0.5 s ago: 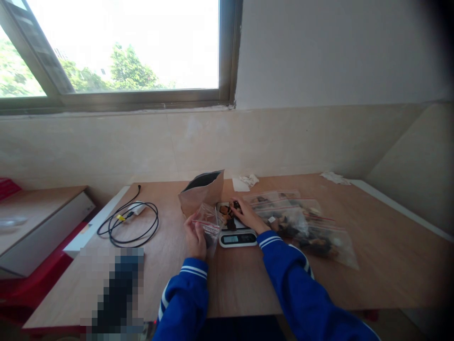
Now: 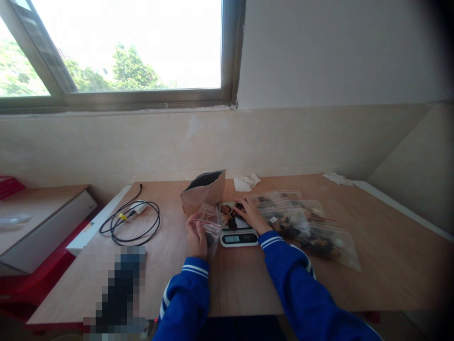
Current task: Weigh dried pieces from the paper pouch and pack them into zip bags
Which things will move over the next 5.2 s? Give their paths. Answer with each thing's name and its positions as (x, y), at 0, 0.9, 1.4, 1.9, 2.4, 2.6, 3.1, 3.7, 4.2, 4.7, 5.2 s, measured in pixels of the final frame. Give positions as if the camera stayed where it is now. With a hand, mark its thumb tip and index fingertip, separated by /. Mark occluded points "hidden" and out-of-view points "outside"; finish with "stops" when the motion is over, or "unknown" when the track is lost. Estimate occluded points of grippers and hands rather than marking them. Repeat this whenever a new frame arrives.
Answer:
handful of dark dried pieces: (240, 207) (243, 203) (225, 200) (217, 214) hidden hidden hidden hidden hidden hidden hidden
handful of brown dried pieces: (228, 216) (228, 216) (228, 216) (228, 216) (228, 216) (228, 216) (224, 218) (227, 218) (213, 199) (214, 206) (207, 215)
left hand: (198, 223)/(196, 215) (198, 222)/(197, 216) (199, 222)/(198, 216) (197, 225)/(195, 216) (196, 227)/(194, 217) (194, 228)/(193, 218) stops
right hand: (234, 208)/(234, 202) (239, 204)/(237, 197) (218, 203)/(215, 193) (210, 217)/(204, 206) (208, 213)/(201, 208) (224, 201)/(213, 199) (219, 223)/(219, 207) (225, 211)/(224, 211) (209, 197)/(206, 195) (209, 207)/(205, 200) (204, 219)/(202, 202)

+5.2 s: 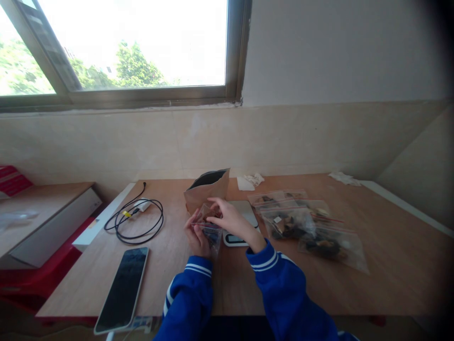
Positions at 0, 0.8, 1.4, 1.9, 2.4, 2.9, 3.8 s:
clear zip bag with red seal: (211, 232) (214, 234) (230, 245) (241, 248) stops
left hand: (197, 227)/(195, 216) (201, 241)/(201, 228) (211, 232)/(211, 232) (217, 233)/(217, 236) (220, 235)/(222, 234) (218, 234)/(217, 235) (221, 235)/(218, 235)
right hand: (208, 217)/(206, 200) (219, 234)/(226, 221) (250, 231)/(242, 230) (270, 232)/(258, 231) (270, 235)/(260, 237) (268, 236)/(260, 238) (268, 235)/(264, 234)

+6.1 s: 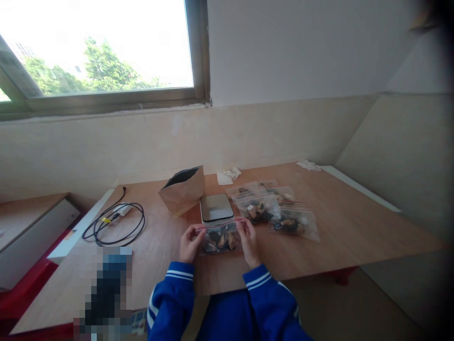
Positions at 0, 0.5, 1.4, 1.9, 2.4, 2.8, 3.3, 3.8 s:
clear zip bag with red seal: (220, 238) (220, 240) (218, 243) (217, 245) (218, 245) (218, 246) (219, 245) (215, 246)
left hand: (205, 231)/(204, 229) (205, 231)/(205, 230) (208, 233)/(208, 232) (207, 235)/(204, 238) (209, 236)/(209, 234) stops
right hand: (238, 223)/(236, 220) (234, 225)/(233, 225) (232, 228)/(230, 227) (229, 230)/(228, 230) (230, 232)/(229, 226) (226, 235)/(225, 233) (231, 229)/(233, 216) (210, 234)/(211, 235)

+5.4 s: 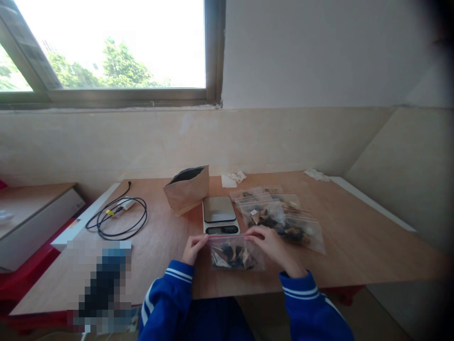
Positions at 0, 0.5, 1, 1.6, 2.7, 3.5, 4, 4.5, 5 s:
clear zip bag with red seal: (235, 253) (267, 233) (262, 231) (262, 231) (262, 231) (266, 236) (245, 239) (197, 247) (203, 248)
left hand: (207, 235)/(212, 244) (206, 232)/(214, 242) (180, 228)/(176, 223) (176, 209)/(176, 206) (176, 247)/(173, 235) (174, 256)/(179, 251) (227, 260)/(236, 261) (203, 244)/(212, 243) (202, 243)/(208, 253)
right hand: (247, 236)/(245, 240) (272, 216)/(271, 206) (264, 224)/(262, 213) (264, 225)/(260, 215) (264, 225)/(261, 216) (267, 228)/(267, 222) (241, 231)/(239, 235) (205, 245)/(201, 244) (206, 248)/(203, 251)

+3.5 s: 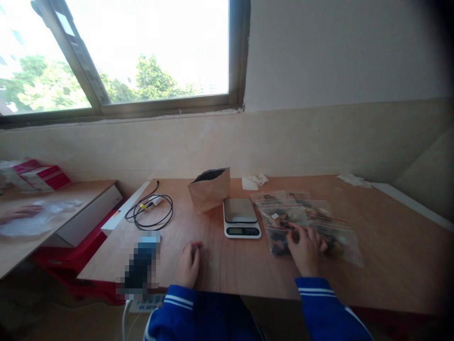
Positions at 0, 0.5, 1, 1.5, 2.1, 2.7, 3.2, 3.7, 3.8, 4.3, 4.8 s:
clear zip bag with red seal: (289, 240) (267, 238) (220, 240) (226, 242) (226, 236) (229, 240) (211, 224) (217, 225) stops
left hand: (198, 248)/(202, 244) (249, 255)/(258, 258) (225, 238)/(234, 239) (225, 238)/(230, 248) (228, 241)/(232, 246) (200, 235)/(207, 250) (214, 228)/(221, 224) (208, 220)/(217, 216) (211, 220)/(217, 215) (213, 221)/(218, 216) (209, 221)/(216, 218)
right hand: (292, 231)/(291, 225) (263, 230)/(261, 234) (228, 239)/(223, 238) (229, 242)/(225, 244) (228, 250)/(227, 254) (251, 225)/(254, 239) (227, 227)/(229, 228) (221, 217)/(212, 214) (217, 220)/(208, 210) (214, 225)/(211, 221) (217, 237)/(209, 228)

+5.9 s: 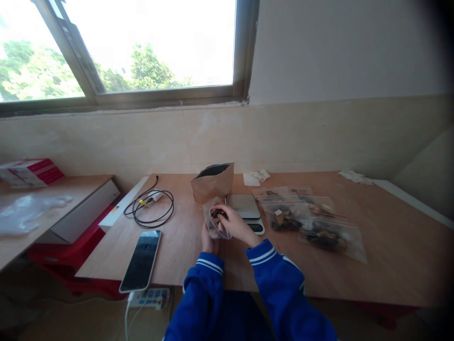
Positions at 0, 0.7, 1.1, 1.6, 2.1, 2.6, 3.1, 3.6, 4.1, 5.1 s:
small bunch of dark dried slices: (219, 214) (218, 215) (217, 216) (218, 212) (218, 209) (225, 149) (205, 152) (205, 164) hidden hidden
right hand: (219, 215)/(212, 210) (215, 219)/(209, 211) (217, 217)/(212, 217) (214, 218)/(209, 219) (217, 206)/(211, 206) (225, 142)/(221, 143) (209, 148)/(204, 151) (208, 160)/(202, 163) (205, 170)/(205, 173) (209, 206)/(207, 211)

